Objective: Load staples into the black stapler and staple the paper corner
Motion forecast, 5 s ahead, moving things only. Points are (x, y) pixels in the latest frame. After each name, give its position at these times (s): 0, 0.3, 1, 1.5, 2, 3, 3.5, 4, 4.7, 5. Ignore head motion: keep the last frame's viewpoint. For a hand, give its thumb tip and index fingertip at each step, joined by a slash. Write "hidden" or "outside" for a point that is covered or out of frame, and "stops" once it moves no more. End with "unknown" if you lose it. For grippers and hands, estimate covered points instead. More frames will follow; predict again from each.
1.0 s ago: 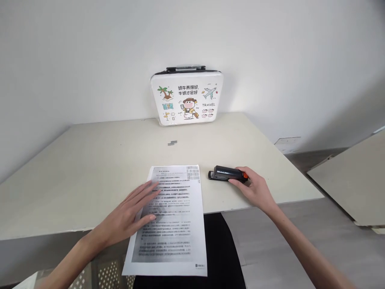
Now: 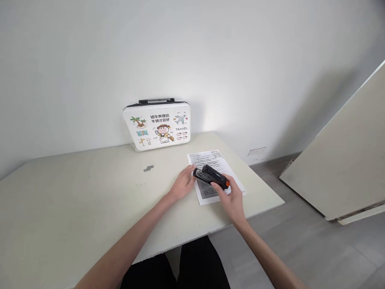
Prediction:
black stapler with orange button: (212, 177) (177, 180) (157, 187) (158, 186) (158, 187) (155, 182) (160, 180) (140, 180) (129, 175) (129, 175)
left hand: (197, 174)/(198, 167) (149, 178)/(154, 180) (133, 182)/(136, 185) (132, 180)/(136, 184) (132, 179)/(137, 185) (134, 183)/(136, 181) (148, 188)/(148, 175) (124, 181)/(124, 187) (132, 179)/(144, 181) (136, 177)/(146, 181)
right hand: (215, 183)/(218, 178) (179, 184)/(182, 178) (168, 177)/(165, 180) (169, 177)/(165, 179) (163, 187)/(163, 181) (170, 187)/(159, 187) (168, 184)/(166, 182) (142, 181)/(145, 177) (140, 193)/(141, 192) (208, 174)/(210, 173)

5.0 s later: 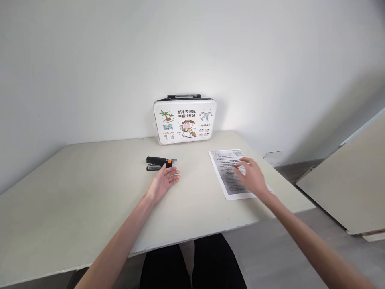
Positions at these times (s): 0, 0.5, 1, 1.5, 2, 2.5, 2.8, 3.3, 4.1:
printed paper sheets: (235, 172) (235, 172) (235, 172) (238, 169) (238, 169) (219, 190) (209, 203) (199, 204) (177, 206)
left hand: (167, 164)/(175, 169) (169, 164)/(176, 169) (171, 165)/(177, 169) (171, 164)/(177, 169) (171, 165)/(178, 170) (182, 174)/(182, 174) (175, 177)/(172, 170) (172, 173)/(168, 167) (162, 180)/(158, 171)
right hand: (235, 168)/(236, 167) (261, 173)/(263, 168) (226, 192)/(225, 181) (223, 192)/(225, 178) (223, 192)/(225, 179) (205, 214)/(202, 204) (211, 220)/(203, 204) (223, 212)/(217, 199) (200, 214)/(193, 201)

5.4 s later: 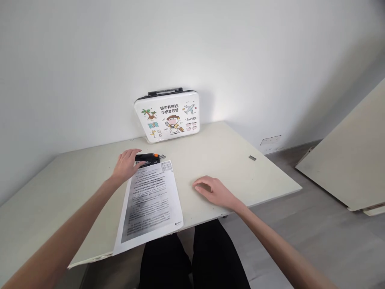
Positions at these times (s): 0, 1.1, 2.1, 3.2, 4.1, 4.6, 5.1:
black stapler with orange button: (147, 159) (209, 180) stops
small silver staple strip: hidden (141, 157) (141, 157) (157, 159) (183, 187) (189, 187) (190, 187)
left hand: (145, 160)/(143, 153) (206, 182)/(204, 177) (187, 191)/(186, 189) (158, 158)/(154, 161) (182, 186)/(184, 184) (186, 185)/(188, 185) (189, 184)/(188, 185)
right hand: (198, 188)/(193, 188) (220, 167)/(216, 171) (218, 170)/(213, 175) stops

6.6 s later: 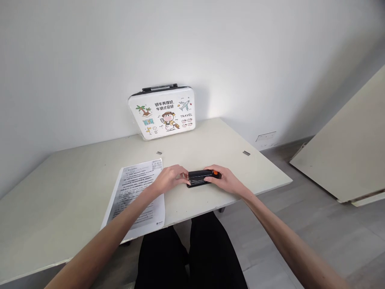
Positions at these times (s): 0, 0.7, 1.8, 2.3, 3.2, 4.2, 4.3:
printed paper sheets: (137, 197) (135, 201) (157, 219) (160, 220) (163, 224) stops
left hand: (192, 181)/(189, 180) (150, 162)/(148, 162) (164, 173)/(167, 171) (183, 204)/(190, 192) (185, 205)/(192, 192) stops
right hand: (206, 178)/(203, 173) (206, 178)/(203, 174) (204, 179)/(202, 175) (186, 163)/(189, 170) (185, 167)/(186, 173) stops

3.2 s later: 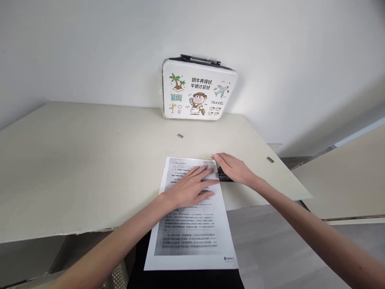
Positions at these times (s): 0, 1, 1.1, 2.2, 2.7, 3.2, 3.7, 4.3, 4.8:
black stapler with orange button: (226, 172) (226, 171) (225, 171) (239, 170) (248, 168) (273, 163) (281, 169) (197, 163) (192, 165)
printed paper sheets: (191, 210) (191, 210) (190, 210) (181, 207) (179, 205) (229, 166) (247, 152) (241, 157) (241, 157)
left hand: (214, 195)/(221, 184) (215, 195)/(223, 184) (215, 195)/(222, 185) (200, 187)/(208, 179) (162, 205)/(173, 181) (223, 168)/(217, 153) (231, 144)/(227, 139) (164, 140)/(166, 145) (165, 142)/(167, 147)
right hand: (218, 156)/(212, 162) (216, 157)/(212, 164) (215, 159)/(210, 163) (240, 175)/(240, 169) (248, 172)/(245, 167) (273, 169)/(266, 165) (282, 175)/(274, 172) (199, 167)/(200, 162) (208, 158)/(199, 158)

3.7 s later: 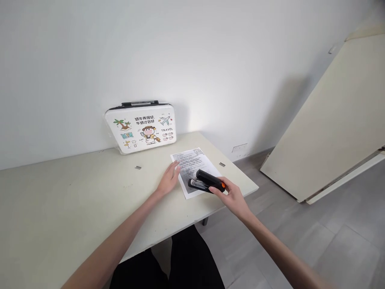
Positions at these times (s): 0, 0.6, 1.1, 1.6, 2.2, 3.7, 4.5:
black stapler with orange button: (207, 182) (146, 198) (142, 201) (143, 201) (131, 201) (132, 179) (127, 173)
small silver staple strip: hidden hidden hidden hidden hidden (102, 201) (115, 201)
left hand: (180, 168)/(180, 163) (110, 187)/(118, 189) (112, 187)/(120, 190) (111, 186)/(119, 190) (116, 192)/(130, 189) (109, 192)/(116, 190) (119, 189)/(133, 191)
right hand: (211, 187)/(212, 185) (148, 201)/(152, 195) (155, 190)/(151, 191) (148, 203)/(149, 197) (148, 201)/(134, 205) (134, 181)/(137, 177) (123, 204)/(123, 197)

